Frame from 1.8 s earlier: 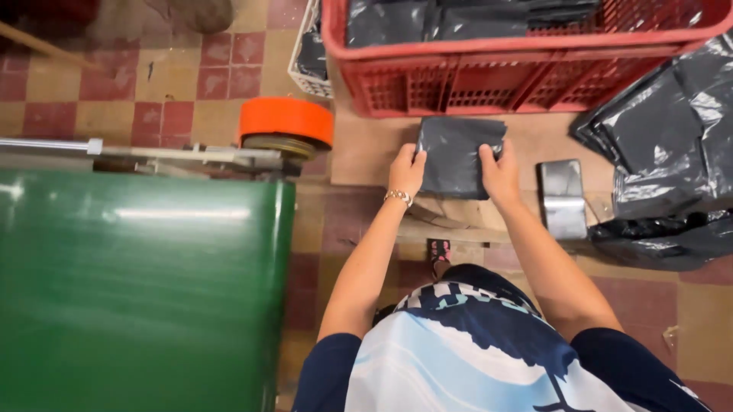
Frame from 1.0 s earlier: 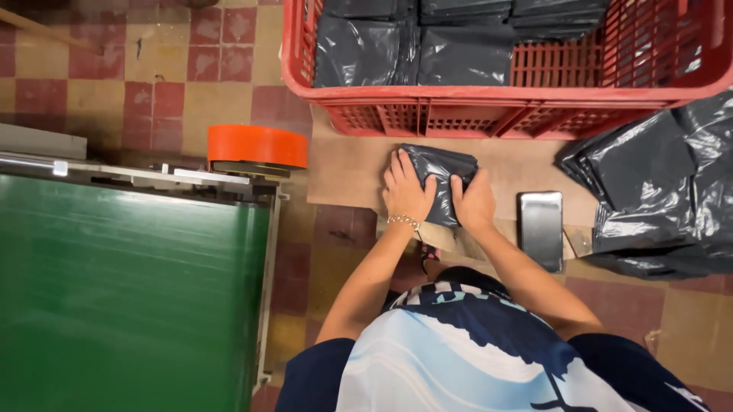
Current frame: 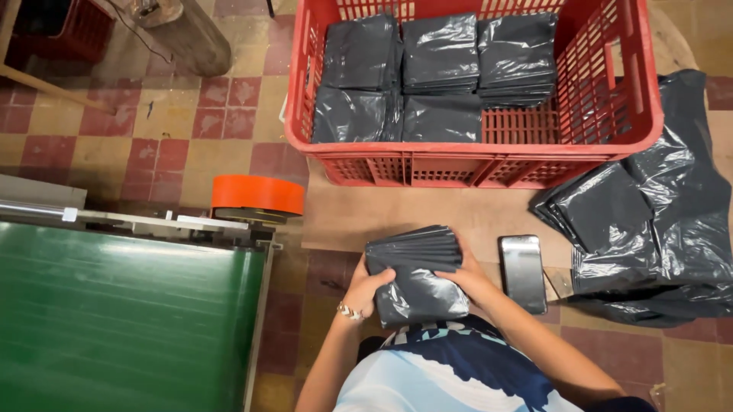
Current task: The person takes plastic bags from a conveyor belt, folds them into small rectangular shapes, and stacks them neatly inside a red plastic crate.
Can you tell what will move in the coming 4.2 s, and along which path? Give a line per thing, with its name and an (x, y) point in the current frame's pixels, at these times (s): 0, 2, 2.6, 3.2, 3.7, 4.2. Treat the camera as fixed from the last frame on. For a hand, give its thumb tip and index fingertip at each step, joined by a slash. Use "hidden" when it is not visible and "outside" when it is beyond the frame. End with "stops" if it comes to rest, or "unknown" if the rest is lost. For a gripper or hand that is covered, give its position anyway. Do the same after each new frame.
stack of folded black plastic bags: (417, 276) (465, 105) hidden hidden hidden hidden
left hand: (403, 274)/(384, 249) (307, 311)/(307, 308) outside outside outside outside
right hand: (429, 271)/(450, 230) (439, 98)/(444, 103) (275, 335)/(250, 313) (238, 372)/(203, 356) (227, 342)/(209, 346) (143, 366)/(131, 368)

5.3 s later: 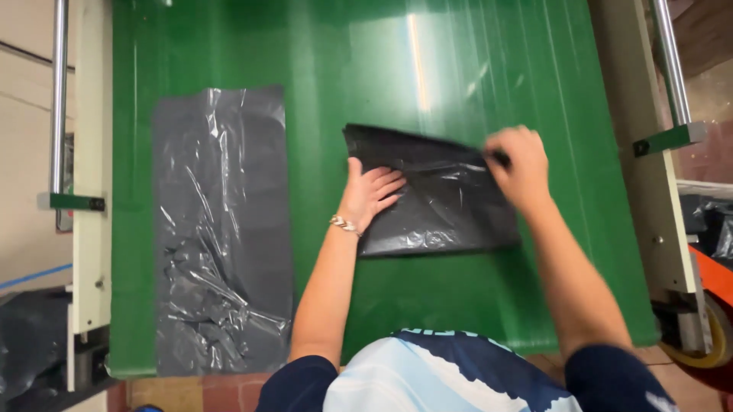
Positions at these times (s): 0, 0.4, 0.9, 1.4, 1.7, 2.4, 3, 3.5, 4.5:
black plastic bag: (433, 192) (430, 214) (427, 222) (432, 219) (445, 244) (451, 234) stops
black plastic bag: (222, 229) (222, 229) (222, 229) (222, 229) (222, 229) (222, 229) (230, 240) (229, 259) (230, 255)
left hand: (351, 157)/(390, 169) (364, 198)/(348, 184) (433, 223)/(419, 189) (389, 247)/(384, 251) (435, 236)/(432, 254) (336, 247)/(334, 243) (180, 332)/(161, 338) (168, 320)/(167, 313) (200, 383)/(186, 338)
right hand: (487, 160)/(488, 154) (494, 239)/(486, 234) (417, 223)/(423, 190) (416, 261)/(411, 226) (443, 284)/(437, 284) (504, 277)/(507, 270) (212, 335)/(200, 324) (187, 350)/(184, 349) (271, 350)/(263, 339)

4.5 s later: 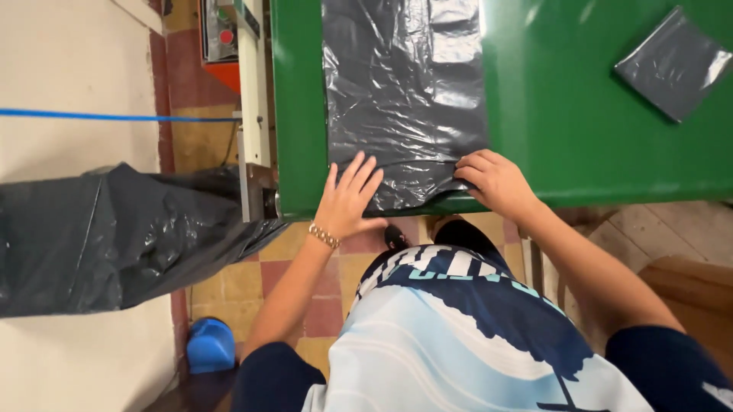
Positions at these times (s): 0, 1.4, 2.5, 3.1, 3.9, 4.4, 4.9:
black plastic bag: (404, 97) (402, 8) (408, 75) (402, 97) (405, 106) (409, 106) (440, 117)
left hand: (386, 221)/(379, 169) outside (424, 90)/(410, 62) (302, 44)/(354, 54) (411, 111)/(399, 70) (365, 149)/(359, 151) (410, 88)/(409, 102)
right hand: (461, 190)/(456, 175) outside (456, 23)/outside (459, 48)/(455, 15) (396, 107)/(407, 58) (386, 165)/(378, 115) (460, 136)/(451, 135)

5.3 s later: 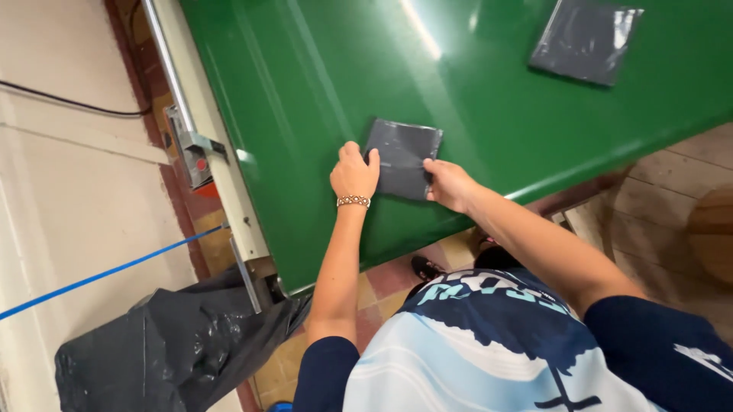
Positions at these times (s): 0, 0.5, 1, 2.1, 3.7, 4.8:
black plastic bag: (585, 40) (585, 40) (581, 43) outside hidden hidden
black plastic bag: (402, 158) (542, 100) (574, 49) outside hidden hidden
left hand: (374, 154)/(360, 155) (519, 90)/(500, 88) (548, 25)/(526, 34) outside outside (574, 187)/(574, 147)
right hand: (421, 159)/(417, 163) (541, 111)/(566, 81) (594, 51)/(625, 22) outside outside (656, 100)/(704, 82)

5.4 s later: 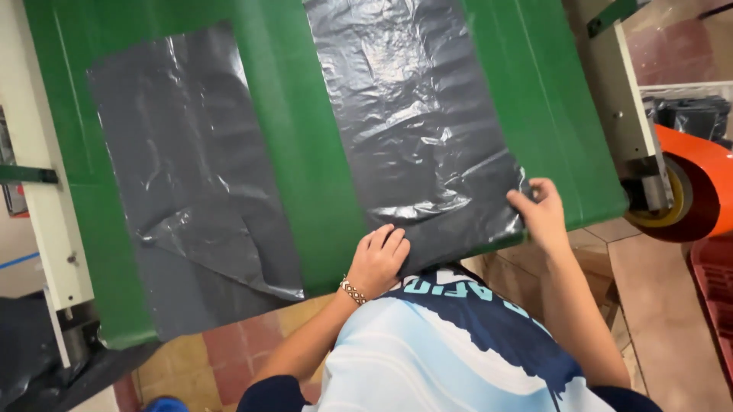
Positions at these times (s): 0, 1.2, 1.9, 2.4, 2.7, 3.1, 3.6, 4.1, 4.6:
black plastic bag: (418, 126) (402, 84) (400, 75) (403, 110) (405, 114) (395, 123) (421, 145) (442, 129) (437, 135)
black plastic bag: (192, 181) (192, 181) (192, 181) (192, 181) (192, 181) (192, 181) (192, 181) (192, 181) (212, 193)
left hand: (407, 258)/(405, 244) (336, 42)/(324, 41) (319, 61)/(360, 76) (333, 113)/(315, 100) (404, 113)/(391, 84) (366, 167)/(354, 135) (410, 167)/(407, 172) (411, 113)/(397, 113) (237, 185)/(233, 171)
right hand: (506, 196)/(522, 184) (454, 46)/(466, 40) (444, 39)/(447, 29) (467, 135)/(461, 128) (398, 113)/(397, 83) (429, 113)/(444, 70) (407, 202)/(395, 192) (463, 141)/(462, 148) (452, 204)/(449, 197)

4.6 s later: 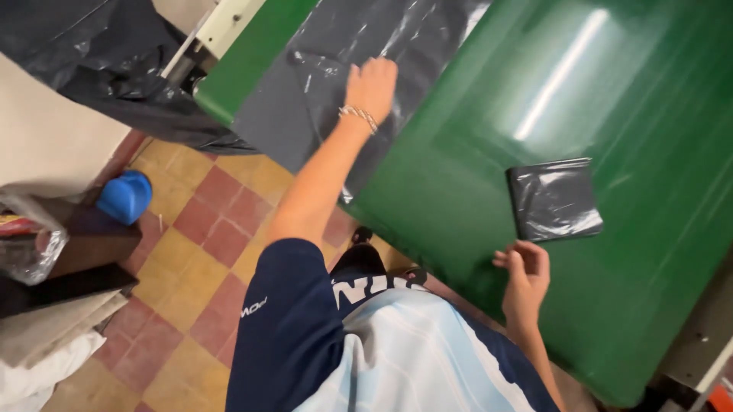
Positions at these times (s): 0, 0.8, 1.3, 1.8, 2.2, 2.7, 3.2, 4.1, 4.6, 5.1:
black plastic bag: (355, 74) (341, 90) (348, 96) (383, 7) (408, 21) (409, 25) (388, 25) (384, 52) (392, 90) (393, 81)
left hand: (382, 85)/(390, 73) (236, 111)/(243, 110) (250, 125)/(257, 122) outside outside outside outside (320, 72)/(317, 67) (367, 45)/(362, 61) (383, 50)/(379, 39)
right hand: (513, 252)/(516, 246) (331, 204)/(340, 161) (361, 204)/(353, 179) (454, 36)/(458, 41) outside/(489, 1) outside (426, 39)/(426, 27) (331, 80)/(334, 41) (386, 102)/(384, 98) (392, 89)/(397, 94)

